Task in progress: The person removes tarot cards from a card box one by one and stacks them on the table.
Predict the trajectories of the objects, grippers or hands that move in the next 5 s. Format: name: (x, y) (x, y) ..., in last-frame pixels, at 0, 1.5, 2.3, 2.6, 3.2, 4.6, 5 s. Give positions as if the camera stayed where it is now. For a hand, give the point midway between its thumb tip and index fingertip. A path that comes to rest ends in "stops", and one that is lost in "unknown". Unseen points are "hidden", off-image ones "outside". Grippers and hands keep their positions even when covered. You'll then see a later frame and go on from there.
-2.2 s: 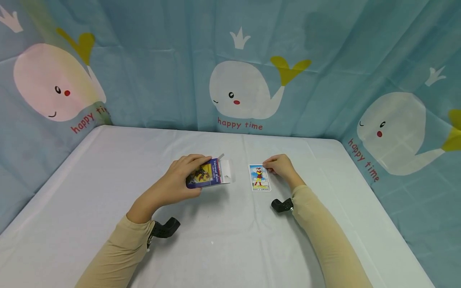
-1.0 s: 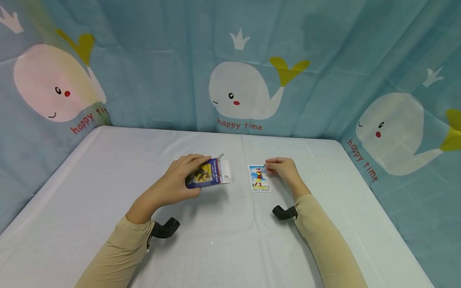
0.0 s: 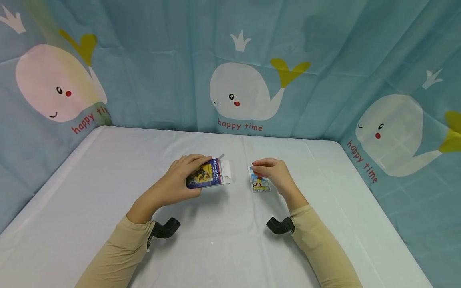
right hand: (249, 166) (227, 171) (224, 173) (223, 174) (223, 177) (230, 176) (230, 180)

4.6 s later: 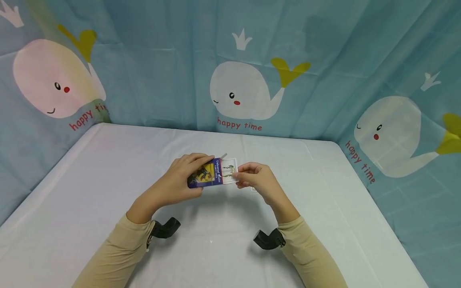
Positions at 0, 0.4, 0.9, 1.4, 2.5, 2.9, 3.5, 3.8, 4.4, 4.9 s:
white tarot card with line drawing: (229, 170) (229, 170) (229, 168) (231, 167) (234, 168) (235, 168) (241, 161) (246, 160) (256, 160) (262, 168)
right hand: (230, 175) (231, 179) (235, 177) (240, 175) (249, 173) (250, 174) (257, 165) (263, 160) (271, 158) (275, 157)

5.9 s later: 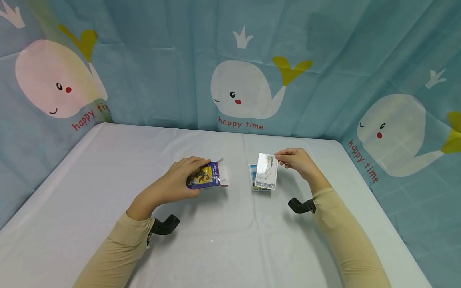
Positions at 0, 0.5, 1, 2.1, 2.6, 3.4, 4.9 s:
white tarot card with line drawing: (267, 171) (264, 174) (262, 174) (259, 176) stops
right hand: (272, 157) (267, 159) (265, 160) (260, 163) (260, 164) (260, 164) (256, 172)

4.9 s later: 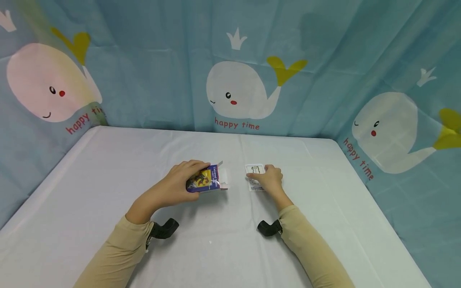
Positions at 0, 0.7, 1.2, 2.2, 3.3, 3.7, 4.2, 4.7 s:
right hand: (253, 172) (251, 176) (251, 176) (251, 171) (250, 168) (236, 171) (224, 175) (220, 178)

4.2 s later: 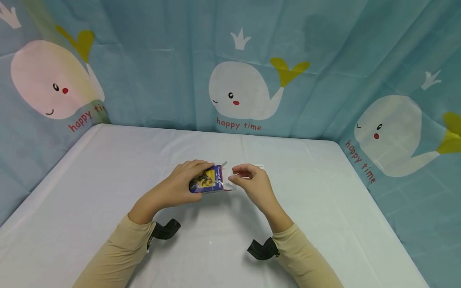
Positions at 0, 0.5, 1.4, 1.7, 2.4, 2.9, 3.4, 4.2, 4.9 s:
blue illustrated tarot card: hidden hidden hidden (228, 174) (229, 173) (230, 170) (232, 168) (237, 166) (243, 165)
right hand: (226, 175) (222, 178) (222, 182) (223, 180) (229, 178) (236, 176) (242, 175) (252, 169) (261, 162)

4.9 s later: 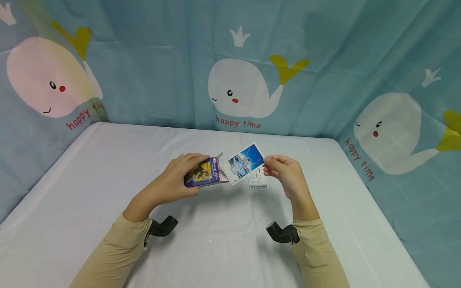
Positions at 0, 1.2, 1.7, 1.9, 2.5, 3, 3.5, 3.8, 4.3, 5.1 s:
blue illustrated tarot card: (243, 163) (260, 158) (261, 164) (260, 165) (259, 172) (258, 174) stops
right hand: (260, 160) (273, 150) (270, 150) (268, 151) (262, 157) (260, 159) (258, 161) stops

